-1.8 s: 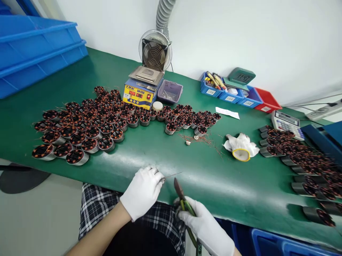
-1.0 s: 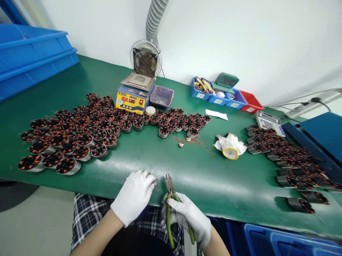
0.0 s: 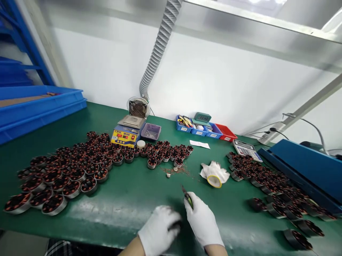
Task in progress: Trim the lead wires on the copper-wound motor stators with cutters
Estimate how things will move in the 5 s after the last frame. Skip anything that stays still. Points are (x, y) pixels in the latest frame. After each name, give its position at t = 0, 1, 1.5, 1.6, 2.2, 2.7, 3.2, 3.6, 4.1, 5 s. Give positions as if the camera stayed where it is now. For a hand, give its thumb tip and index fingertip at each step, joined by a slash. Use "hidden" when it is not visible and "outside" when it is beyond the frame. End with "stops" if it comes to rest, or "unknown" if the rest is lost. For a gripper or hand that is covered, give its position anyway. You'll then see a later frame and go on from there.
green-handled wire cutters: (189, 200) (179, 194) stops
copper-wound motor stator: (152, 164) (142, 218) (141, 222) (141, 222) (140, 223) (140, 222) (140, 221) (148, 223) (146, 219) (140, 223)
left hand: (176, 226)/(181, 214) (143, 226)/(140, 193) (145, 239)/(144, 203) (142, 237)/(145, 209) (147, 234)/(143, 214) (146, 237)/(143, 214) (156, 255)/(147, 197) (146, 228)/(150, 218) (147, 223)/(148, 227) (139, 233)/(146, 219)
right hand: (186, 199)/(184, 196) (140, 215)/(138, 211) (172, 195)/(172, 193) (151, 208)/(154, 202) (144, 215)/(143, 215) (154, 214)/(154, 219) (154, 236)/(149, 217) (153, 225)/(148, 227) (169, 214)/(167, 209) (153, 220)/(153, 231)

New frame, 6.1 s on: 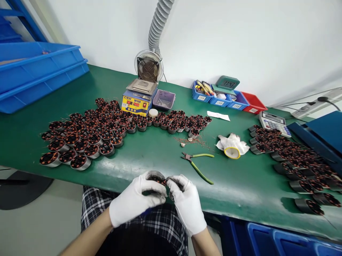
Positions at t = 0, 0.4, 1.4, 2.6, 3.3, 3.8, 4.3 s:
green-handled wire cutters: (194, 161) (194, 161) (197, 164) (173, 198) (223, 158) (201, 168) (192, 164)
copper-wound motor stator: (157, 184) (152, 182) (160, 180) (161, 180) (159, 178) (298, 180) hidden
left hand: (158, 194)/(166, 190) (154, 192)/(158, 176) (160, 179)/(160, 184) (159, 179)/(161, 183) (153, 184)/(157, 181) (179, 176)/(185, 169) (169, 137)/(171, 135)
right hand: (167, 180)/(167, 186) (163, 180)/(160, 183) (194, 167)/(198, 163) (168, 197)/(171, 202) (224, 157)/(217, 156) (199, 169)/(198, 166) (194, 164)/(199, 159)

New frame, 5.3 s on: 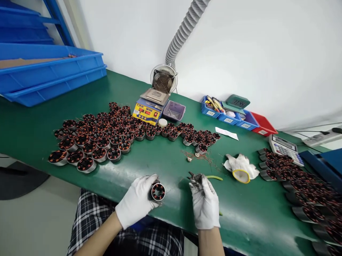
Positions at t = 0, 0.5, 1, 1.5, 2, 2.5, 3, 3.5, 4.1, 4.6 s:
copper-wound motor stator: (158, 192) (157, 193) (157, 191) (163, 194) (164, 193) (159, 195) (160, 211) (160, 194) (160, 203) (153, 196)
left hand: (156, 203)/(158, 178) (160, 200)/(159, 183) (170, 224)/(156, 170) (161, 196)/(164, 194) (161, 195)/(163, 196) (160, 206)/(163, 185) (160, 216)/(171, 203) (164, 210)/(167, 198) (150, 199)/(165, 193) (151, 207)/(159, 188)
right hand: (197, 178)/(196, 177) (171, 191)/(166, 192) (170, 211)/(159, 195) (167, 194)/(165, 200) (176, 194)/(170, 192) (176, 195)/(165, 192) (177, 200)/(173, 208) (175, 202)/(172, 212) (166, 202)/(168, 208) (197, 193)/(192, 194)

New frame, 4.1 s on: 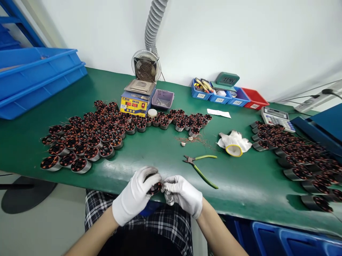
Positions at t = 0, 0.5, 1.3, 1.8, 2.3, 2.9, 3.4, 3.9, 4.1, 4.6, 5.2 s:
green-handled wire cutters: (197, 164) (197, 164) (189, 198) (176, 199) (176, 189) (281, 228) (224, 185) (199, 166) (193, 161) stops
copper-wound motor stator: (155, 186) (150, 182) (161, 180) (161, 180) (160, 179) (190, 190) (298, 174) hidden hidden hidden hidden
copper-wound motor stator: (117, 143) (117, 143) (117, 143) (117, 143) (117, 143) (117, 143) (117, 143) (117, 143) (116, 142) (167, 181) (162, 184)
left hand: (148, 185)/(161, 177) (151, 192)/(156, 175) (160, 180)/(162, 183) (160, 180)/(162, 182) (160, 178)/(161, 180) (187, 201)/(191, 195) (204, 206)/(202, 178) (148, 153)/(145, 142) (121, 146)/(117, 142) (161, 193)/(162, 174) (165, 193)/(161, 162)
right hand: (161, 184)/(165, 190) (193, 173)/(189, 174) (185, 202)/(183, 200) (175, 206)/(174, 210) (169, 191)/(171, 196) (263, 226)/(248, 212) unknown

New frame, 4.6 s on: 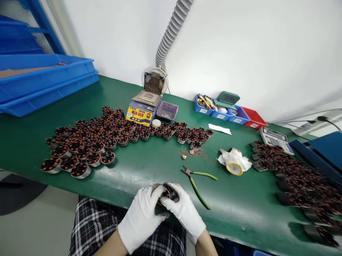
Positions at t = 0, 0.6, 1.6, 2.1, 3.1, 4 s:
copper-wound motor stator: (166, 195) (160, 197) (160, 197) (161, 200) (157, 196) (159, 198)
left hand: (159, 207)/(162, 186) (162, 208)/(162, 174) (163, 207)/(162, 178) (167, 205)/(165, 190) (170, 224)/(161, 178) (164, 228)/(169, 179)
right hand: (162, 197)/(162, 186) (188, 184)/(187, 181) (161, 194)/(162, 187) (164, 193)/(161, 196) (178, 195)/(173, 186) (168, 208)/(166, 188)

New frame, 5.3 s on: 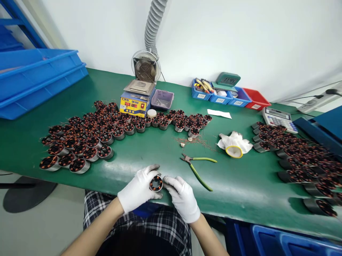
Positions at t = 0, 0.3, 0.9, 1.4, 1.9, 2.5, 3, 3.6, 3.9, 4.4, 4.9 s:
green-handled wire cutters: (193, 164) (193, 164) (193, 164) (193, 164) (193, 164) (192, 166) (187, 203) (179, 202) (177, 198) (191, 173) (241, 149)
copper-wound motor stator: (156, 184) (157, 181) (161, 194) (153, 196) (154, 187) (162, 183) (163, 185) (163, 184) (163, 184) (149, 187) (213, 185)
left hand: (158, 196)/(161, 176) (163, 196)/(165, 184) (161, 195)/(165, 175) (159, 199)/(166, 188) (153, 196)/(159, 180) (164, 184)/(166, 186) (163, 182)/(164, 187) (163, 182)/(164, 185) (162, 183)/(164, 186) (150, 188)/(153, 182) (210, 207)/(212, 194)
right hand: (170, 183)/(163, 180) (173, 183)/(168, 190) (173, 186)/(170, 190) (169, 184)/(168, 191) (163, 184)/(161, 188) (187, 170)/(197, 160) (184, 210)/(183, 210) (178, 212)/(177, 213) (172, 199)/(175, 205) (192, 170)/(188, 167) (229, 150)/(223, 141)

